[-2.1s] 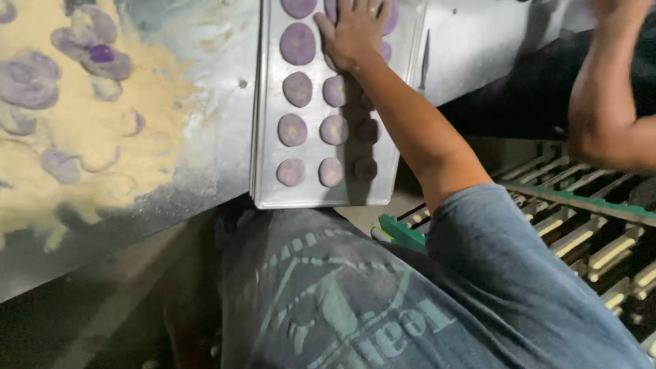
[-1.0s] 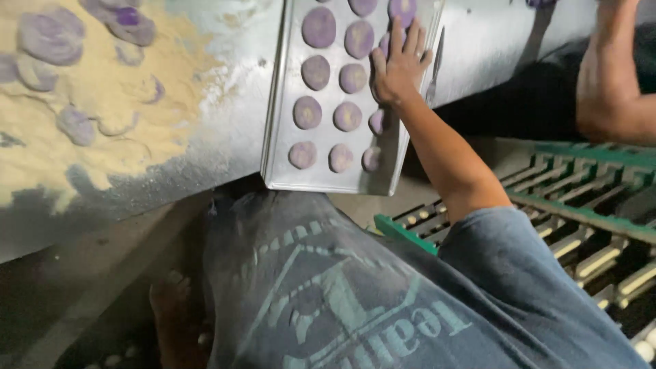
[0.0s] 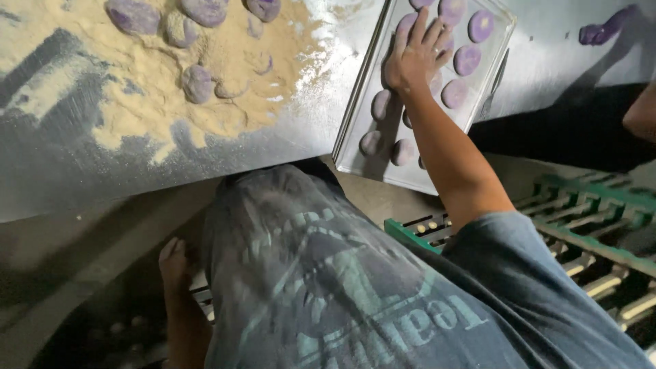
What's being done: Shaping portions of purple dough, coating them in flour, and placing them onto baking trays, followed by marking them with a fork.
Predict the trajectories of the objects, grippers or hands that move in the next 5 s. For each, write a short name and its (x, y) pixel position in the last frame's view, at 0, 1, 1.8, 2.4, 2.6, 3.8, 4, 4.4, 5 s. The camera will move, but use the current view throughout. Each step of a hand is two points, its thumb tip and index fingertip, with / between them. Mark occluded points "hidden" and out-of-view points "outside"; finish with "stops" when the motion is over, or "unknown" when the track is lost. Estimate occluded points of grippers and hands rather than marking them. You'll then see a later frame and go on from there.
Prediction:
metal fork: (496, 80) (496, 80) (496, 80) (496, 80) (496, 80) (488, 55) (529, 53) outside (491, 2)
left hand: (180, 242)/(178, 239) (181, 218)/(179, 211) (176, 215)/(169, 207) (149, 209)/(144, 203) (152, 207)/(151, 200) (245, 171)/(232, 177) (321, 96)/(315, 90) (374, 20)/(387, 6) (360, 55)/(374, 37)
right hand: (398, 31)/(424, 9) (374, 84)/(396, 50) (400, 105)/(427, 80) (401, 122)/(435, 105) (383, 118)/(415, 100) (460, 65)/(474, 61) (502, 56)/(506, 60) outside (404, 27)/(408, 20)

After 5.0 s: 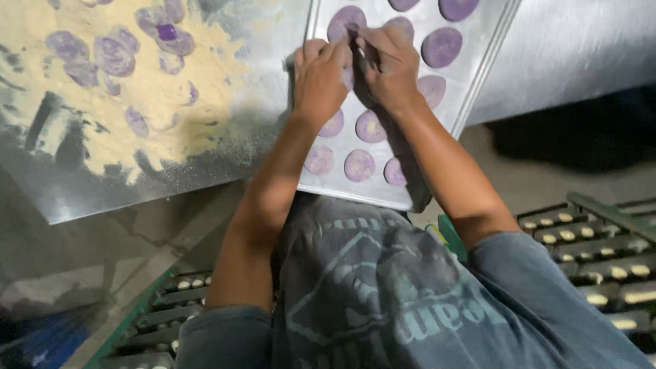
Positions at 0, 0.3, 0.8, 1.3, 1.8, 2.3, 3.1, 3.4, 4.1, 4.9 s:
metal fork: (375, 48) (386, 125) (299, 169) (246, 171) (289, 170) (329, 146) (465, 30) (463, 38) (458, 56) (469, 133)
left hand: (336, 75)/(347, 55) (308, 88)/(316, 79) (274, 126)/(283, 117) (269, 153)/(273, 148) (302, 164)/(305, 161) (317, 143)/(318, 132) (382, 75)/(383, 66) (389, 51)/(393, 29) (391, 78)/(405, 55) (390, 146)/(403, 135)
right hand: (366, 46)/(367, 39) (384, 86)/(381, 86) (323, 125)/(315, 119) (300, 147)/(293, 142) (335, 158)/(326, 148) (344, 118)/(342, 114) (427, 28)/(426, 27) (424, 15)/(427, 17) (436, 55)/(433, 43) (431, 127)/(430, 119)

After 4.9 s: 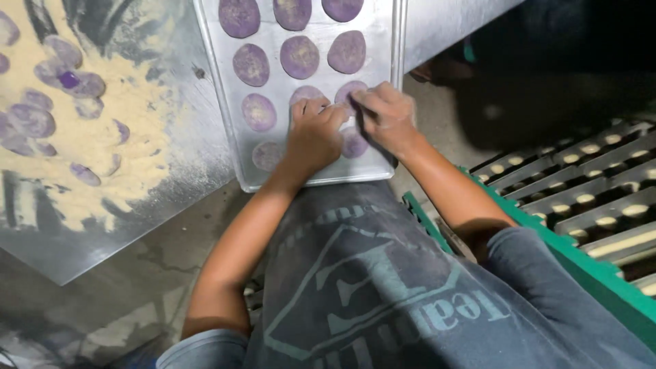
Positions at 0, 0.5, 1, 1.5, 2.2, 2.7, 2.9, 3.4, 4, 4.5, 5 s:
metal baking tray of purple dough rounds: (300, 59) (300, 59) (321, 65) (305, 66) (33, 218) outside outside outside outside stops
metal fork: (371, 111) (387, 145) (459, 39) outside stops
flour-coated purple dough round: (354, 142) (354, 142) (354, 142) (356, 148) (280, 191) outside outside outside outside hidden hidden
bunch of floury purple dough pieces: (33, 117) (33, 117) (33, 117) (33, 117) (33, 117) (33, 117) (33, 117) (33, 117) (33, 117) (80, 78) (82, 92)
left hand: (335, 130)/(344, 115) (339, 165)/(344, 158) (249, 174)/(239, 167) (247, 186)/(237, 181) (175, 255)/(175, 216) outside outside outside (90, 159)/(15, 111) (89, 134)/(13, 82) (72, 110)/(37, 75)
right hand: (367, 101)/(361, 94) (368, 151)/(365, 144) (450, 49)/(460, 43) (395, 161)/(404, 156) (356, 165)/(357, 174) (14, 30)/(24, 31) outside outside (129, 96)/(166, 75) (91, 69)/(78, 40) (58, 97)/(44, 61)

